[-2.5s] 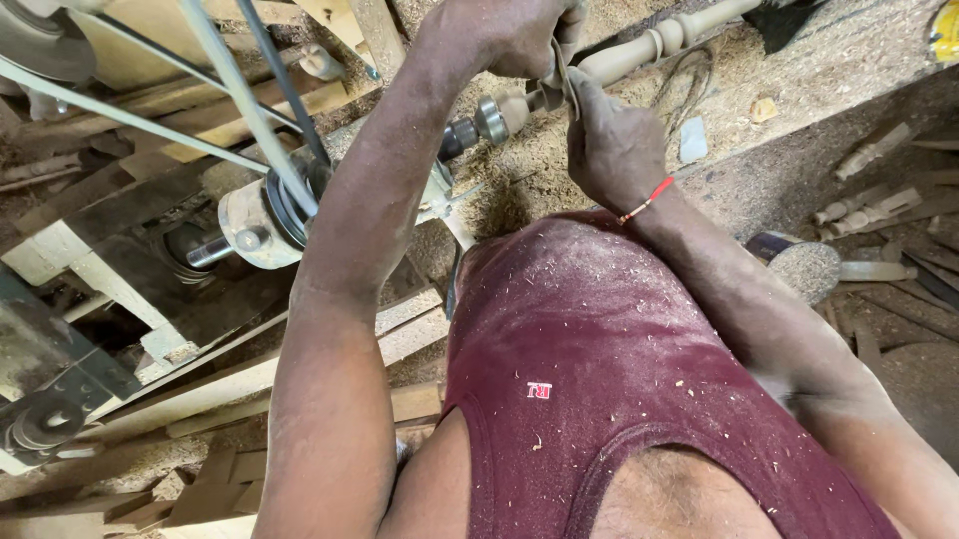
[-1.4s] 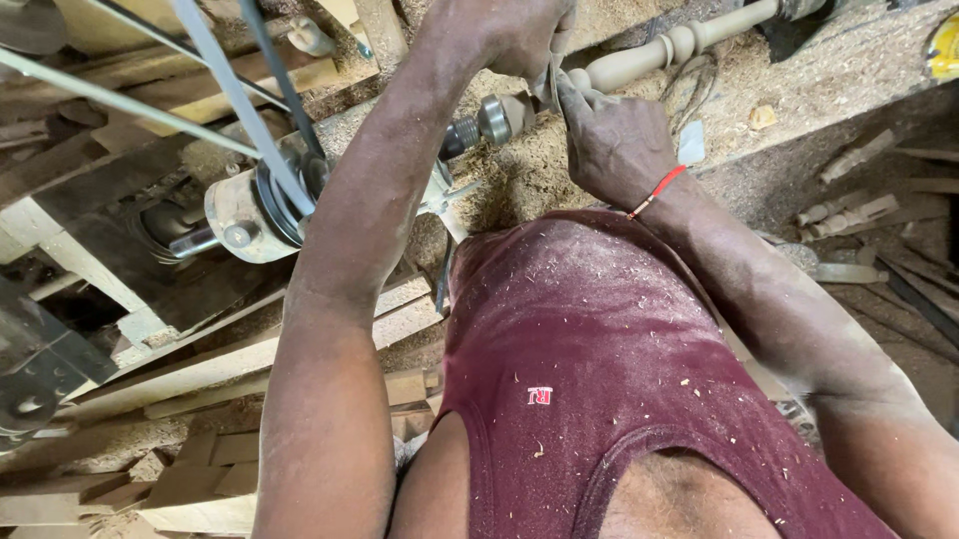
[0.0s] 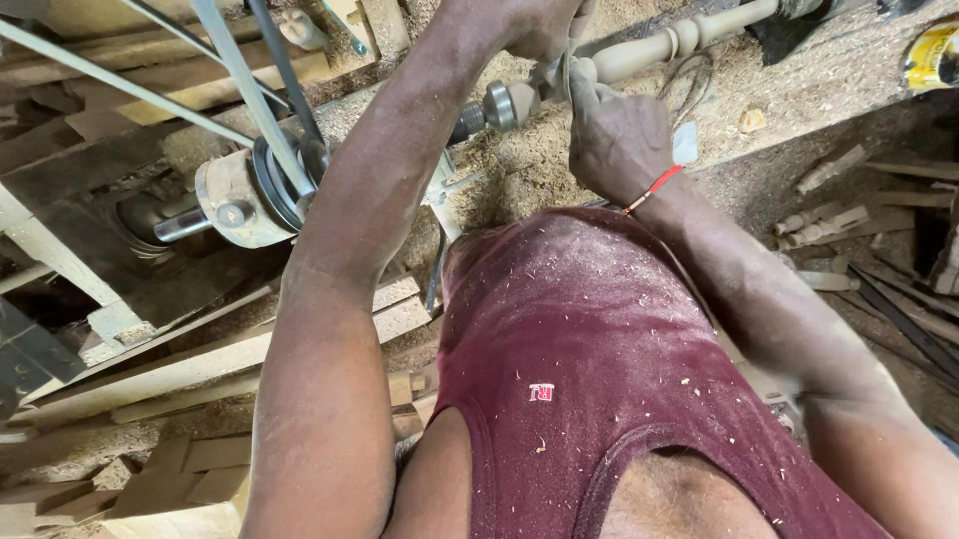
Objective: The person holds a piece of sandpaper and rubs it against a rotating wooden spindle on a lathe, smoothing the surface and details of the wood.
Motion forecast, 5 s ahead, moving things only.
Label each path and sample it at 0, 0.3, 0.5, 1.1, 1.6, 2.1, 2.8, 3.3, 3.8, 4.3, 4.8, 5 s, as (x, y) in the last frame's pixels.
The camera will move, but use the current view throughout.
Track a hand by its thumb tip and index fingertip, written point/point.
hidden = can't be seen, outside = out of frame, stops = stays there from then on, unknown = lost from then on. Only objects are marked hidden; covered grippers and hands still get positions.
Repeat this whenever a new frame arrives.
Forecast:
green-edged sandpaper sheet: (568, 72) (580, 65) (583, 65) (561, 74) (558, 79) (577, 70) (556, 81) (611, 52) (618, 60) (754, 92) (767, 135) (773, 140)
left hand: (556, 74)/(555, 46) (556, 75)/(555, 48) (556, 76)/(556, 51) (559, 72)/(556, 46) (563, 76)/(556, 37) (561, 81)/(554, 40) (563, 62)/(556, 41) (571, 60)/(561, 42) (596, 59)/(575, 37) (542, 64)/(538, 63) (515, 93)/(522, 98) (508, 101)/(519, 110)
right hand: (587, 102)/(576, 71) (581, 87)/(573, 90) (584, 89)/(578, 87) (591, 106)/(573, 60) (593, 104)/(569, 59) (579, 95)/(578, 81) (589, 103)/(568, 71) (606, 87)/(602, 99) (610, 92)/(601, 89) (730, 125)/(719, 129) (748, 167)/(739, 164) (755, 169)/(749, 166)

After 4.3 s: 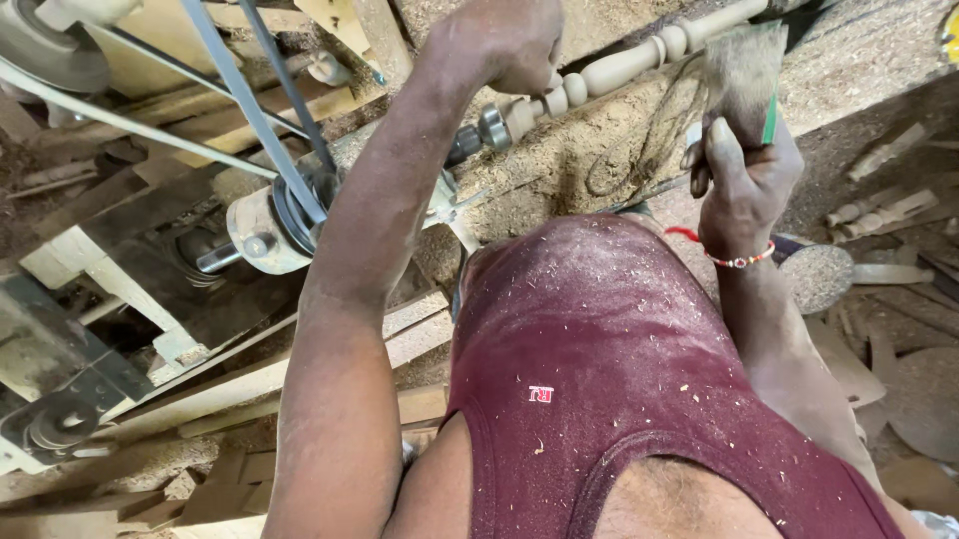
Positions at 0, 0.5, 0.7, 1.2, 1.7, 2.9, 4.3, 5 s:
green-edged sandpaper sheet: (743, 82) (805, 106) (829, 104) (855, 111) (783, 120) (747, 111) stops
small folded pale gray sandpaper: (695, 136) (695, 136) (695, 136) (695, 136) (695, 136) (695, 136) (719, 16) (670, 17)
left hand: (529, 74)/(525, 74) (506, 104)/(513, 109) (500, 113)/(512, 121) (493, 83)/(499, 95) (491, 76)/(508, 81) (508, 78)/(503, 80) (642, 5)/outside (657, 11)/outside
right hand: (721, 119)/(711, 123) (748, 159)/(741, 156) (758, 160)/(752, 157) (777, 157)/(768, 156) (738, 159)/(745, 150) (724, 161)/(723, 180) (743, 28)/(740, 4) (677, 51)/(683, 13)

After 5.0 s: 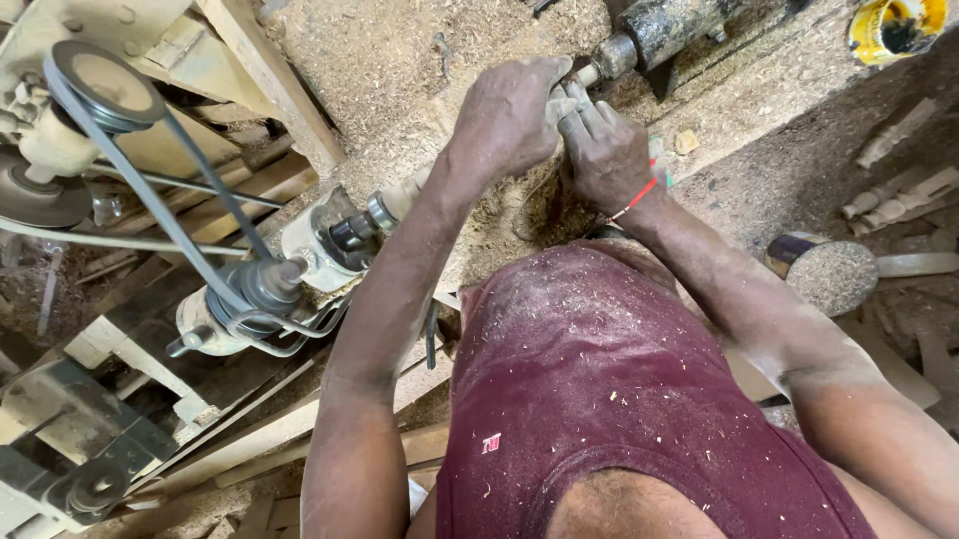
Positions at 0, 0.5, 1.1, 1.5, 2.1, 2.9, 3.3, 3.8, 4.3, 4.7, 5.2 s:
left hand: (543, 105)/(550, 74) (582, 93)/(583, 68) (580, 94)/(581, 70) (587, 93)/(582, 78) (568, 102)/(573, 77) (561, 93)/(563, 33) (564, 97)/(560, 35) (558, 102)/(548, 37) (563, 107)/(549, 39) (559, 98)/(548, 55) (554, 92)/(545, 60)
right hand: (572, 132)/(566, 102) (579, 128)/(577, 103) (573, 133)/(572, 103) (574, 127)/(574, 95) (569, 137)/(565, 110) (573, 125)/(572, 96) (571, 151)/(560, 119) (574, 148)/(551, 121) (563, 140)/(544, 124) (566, 131)/(541, 119) (553, 131)/(537, 113)

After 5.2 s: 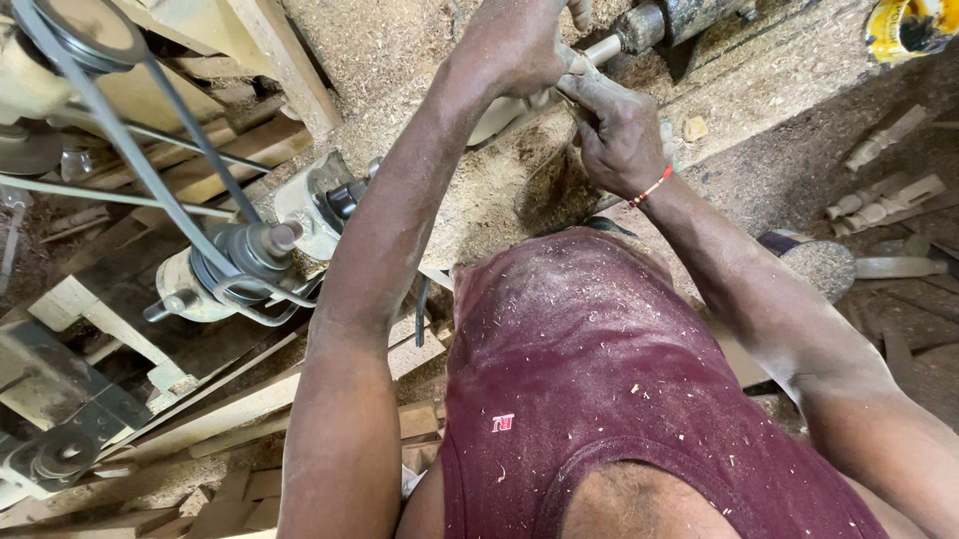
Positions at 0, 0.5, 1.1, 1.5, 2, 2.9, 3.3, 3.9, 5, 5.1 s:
small folded pale gray sandpaper: (575, 64) (585, 39) (552, 71) (561, 45) (581, 30) (593, 70) (573, 53) (549, 47) (544, 57) (543, 58)
left hand: (577, 58)/(571, 22) outside (523, 62)/(530, 44) (502, 48)/(512, 24) (497, 43)/(506, 25) (552, 76)/(558, 64) (552, 42)/(550, 40) (554, 60)/(558, 33) (541, 61)/(544, 45) (540, 58)/(542, 43)
right hand: (575, 98)/(559, 77) (599, 67)/(584, 41) (586, 100)/(557, 75) (585, 64)/(567, 48) (599, 44)/(583, 27) (612, 83)/(598, 69) (573, 69)/(575, 67) (557, 78)/(565, 66) (553, 80)/(556, 78) (555, 78)/(556, 77)

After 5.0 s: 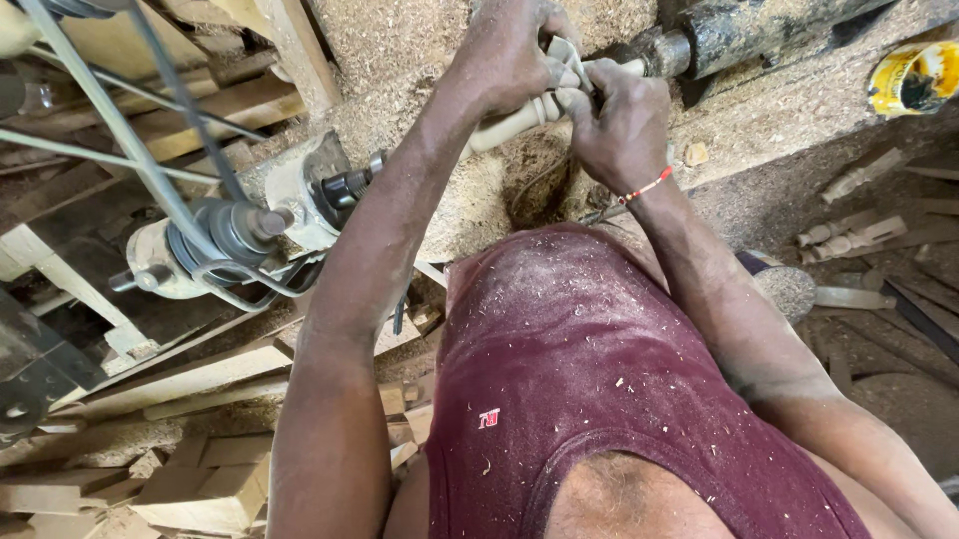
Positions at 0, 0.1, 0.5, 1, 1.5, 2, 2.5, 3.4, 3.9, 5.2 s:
small folded pale gray sandpaper: (566, 64) (564, 65) (569, 60) (572, 59) (572, 71) (567, 57) (561, 83) (550, 90) (546, 87) (612, 47)
left hand: (563, 68)/(567, 52) (561, 65)/(565, 50) (560, 54)/(567, 44) (573, 56)/(578, 41) (566, 71)/(578, 69) (554, 56)/(572, 54) (566, 81)/(563, 73) (537, 71)/(552, 68) (529, 71)/(550, 64) (603, 49)/(610, 31)
right hand: (573, 89)/(576, 87) (574, 87)/(575, 86) (578, 77)/(569, 76) (581, 77)/(585, 79) (585, 98)/(585, 83) (578, 80)/(582, 67) (580, 101)/(581, 77) (578, 111)/(580, 103) (577, 114)/(573, 83) (614, 66)/(616, 67)

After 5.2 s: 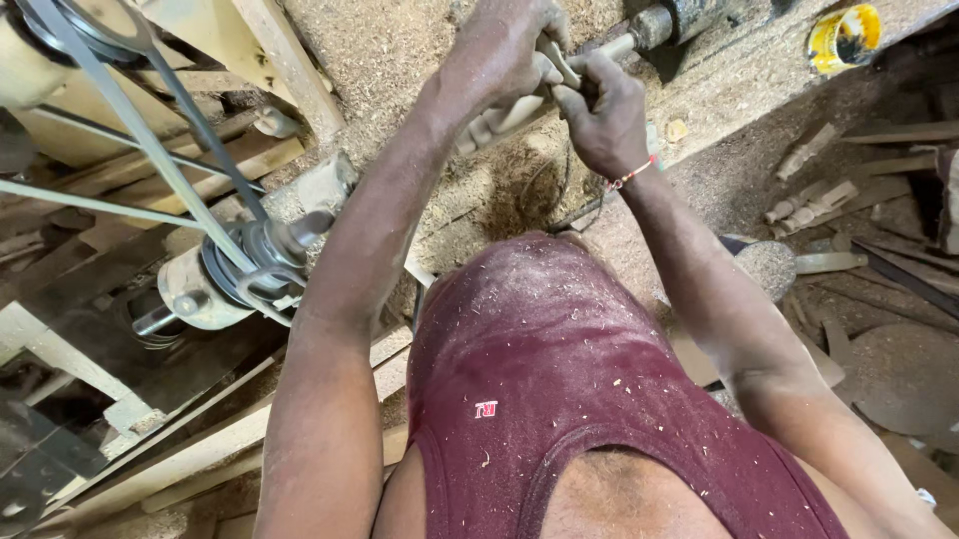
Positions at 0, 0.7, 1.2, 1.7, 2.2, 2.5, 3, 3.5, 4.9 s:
small folded pale gray sandpaper: (557, 63) (562, 65) (556, 68) (565, 61) (580, 31) (558, 79) (552, 94) (546, 98) (549, 105)
left hand: (550, 66)/(554, 49) (556, 67)/(566, 44) (544, 63)/(550, 60) (545, 58)/(544, 57) (562, 36)/(568, 31) (550, 73)/(557, 73) (546, 90)/(550, 86) (534, 87)/(541, 84) (534, 89)/(539, 87)
right hand: (562, 80)/(564, 81) (554, 83)/(564, 84) (561, 84)/(565, 66) (562, 78)/(560, 68) (591, 46)/(587, 52) (570, 89)/(574, 90) (564, 111)/(562, 92) (565, 122)/(561, 102) (563, 121)/(560, 106)

